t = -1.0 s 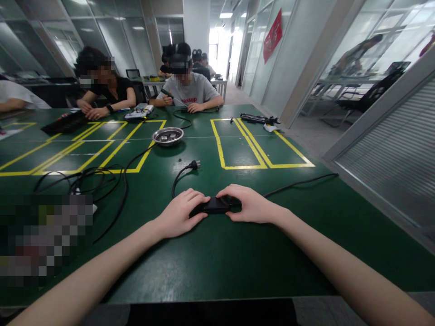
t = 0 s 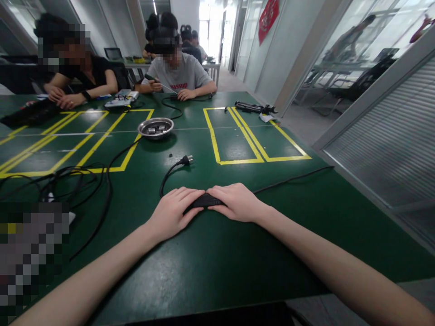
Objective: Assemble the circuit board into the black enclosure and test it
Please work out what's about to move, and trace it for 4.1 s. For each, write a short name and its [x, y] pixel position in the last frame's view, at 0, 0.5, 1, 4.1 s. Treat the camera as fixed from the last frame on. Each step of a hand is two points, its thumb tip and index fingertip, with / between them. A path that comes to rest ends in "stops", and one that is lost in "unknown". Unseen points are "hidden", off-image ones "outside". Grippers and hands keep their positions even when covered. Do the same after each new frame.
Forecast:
black enclosure base: [205, 204] [215, 207] [205, 208] [286, 157]
black enclosure lid: [205, 198] [212, 199] [202, 199] [289, 151]
right hand: [208, 207]/[207, 199] [209, 209]/[208, 197] [216, 204]/[202, 194] [286, 157]/[291, 152]

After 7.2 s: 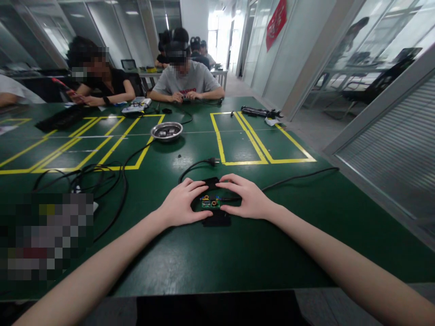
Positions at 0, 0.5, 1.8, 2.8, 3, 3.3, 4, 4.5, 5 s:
left hand: [211, 214]/[210, 189] [207, 203]/[207, 195] [196, 195]/[197, 195] [195, 193]/[197, 194] [196, 198]/[196, 200] [194, 203]/[194, 206] [194, 207]/[193, 209] [194, 207]/[193, 210] [195, 204]/[192, 208]
right hand: [221, 208]/[213, 188] [226, 197]/[220, 195] [222, 203]/[223, 194] [227, 194]/[223, 192] [229, 196]/[227, 197] [228, 200]/[226, 202] stops

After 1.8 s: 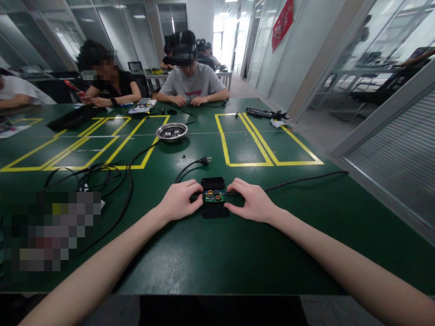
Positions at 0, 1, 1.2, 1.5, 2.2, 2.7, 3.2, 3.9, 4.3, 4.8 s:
green circuit board with power cord: [214, 197] [214, 194] [217, 201] [216, 206] stops
black enclosure lid: [213, 183] [213, 183] [213, 183] [213, 183] [213, 183] [213, 183] [213, 183] [213, 183] [214, 181] [215, 193]
left hand: [200, 195]/[201, 196] [199, 194]/[201, 195] [200, 199]/[200, 201] [199, 204]/[198, 206] [199, 207]/[197, 209] [198, 208]/[197, 210] [199, 204]/[196, 208] [199, 202]/[196, 206] [210, 213]/[210, 187] [210, 215]/[210, 192]
right hand: [226, 204]/[228, 195] [231, 195]/[228, 193] [234, 197]/[231, 198] [232, 202]/[230, 204] [231, 204]/[229, 205] [231, 204]/[230, 206] [231, 203]/[231, 207] [228, 203]/[231, 207] [223, 195]/[217, 186] [228, 196]/[220, 197]

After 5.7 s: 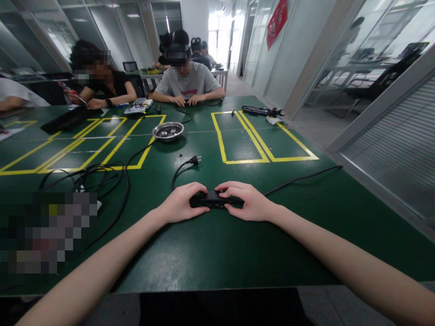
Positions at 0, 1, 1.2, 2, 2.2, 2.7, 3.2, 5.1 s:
left hand: [207, 209]/[206, 196] [211, 209]/[209, 197] [210, 206]/[207, 200] [214, 208]/[215, 197] [215, 209]/[215, 198] [215, 204]/[210, 198] [213, 204]/[211, 196] [207, 198]/[211, 190]
right hand: [227, 204]/[222, 202] [223, 207]/[212, 196] [223, 206]/[213, 197] [215, 209]/[214, 197] [217, 210]/[214, 197] [224, 202]/[211, 196] [220, 204]/[214, 195] unknown

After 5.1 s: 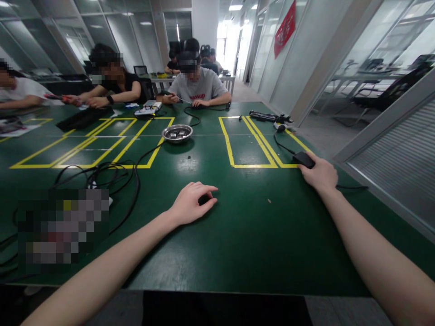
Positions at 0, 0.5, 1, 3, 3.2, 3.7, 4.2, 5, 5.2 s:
green circuit board with power cord: hidden hidden [305, 163] [299, 162] [280, 167] [230, 212] [235, 202] [225, 209] [224, 205]
black enclosure base: hidden [306, 163] [304, 167] [288, 163] [272, 169] [226, 231] [225, 212] stops
black enclosure lid: hidden [307, 158] [314, 157] [295, 155] [280, 160] [226, 192] [224, 187] stops
left hand: [215, 200]/[218, 193] [214, 200]/[218, 194] [214, 201]/[218, 194] [216, 203]/[219, 201] [216, 203]/[219, 201] [223, 223]/[227, 202] [220, 221]/[220, 205] [221, 221]/[222, 201] [221, 213]/[221, 199]

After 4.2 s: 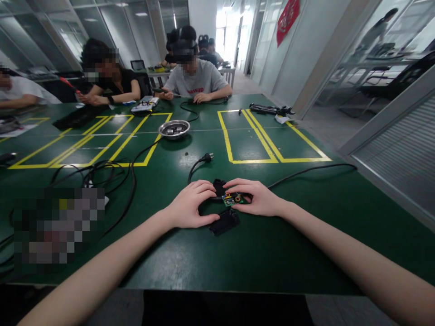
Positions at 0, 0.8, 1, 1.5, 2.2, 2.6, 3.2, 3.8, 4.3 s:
green circuit board with power cord: [233, 199] [223, 206] [223, 202] [219, 196] [220, 194] [218, 195] [220, 193] [220, 205] [221, 205]
left hand: [219, 218]/[218, 202] [220, 218]/[221, 197] [219, 210]/[219, 195] [218, 198]/[216, 191] [210, 193]/[208, 196] [208, 196]/[209, 194] [206, 193]/[205, 195] [203, 206]/[202, 208] [204, 207]/[203, 211]
right hand: [233, 205]/[225, 198] [223, 212]/[216, 204] [229, 202]/[218, 200] [225, 197]/[219, 198] [224, 204]/[215, 190] [227, 201]/[217, 186] [236, 184]/[244, 194] [235, 194]/[246, 204] [237, 199]/[238, 206]

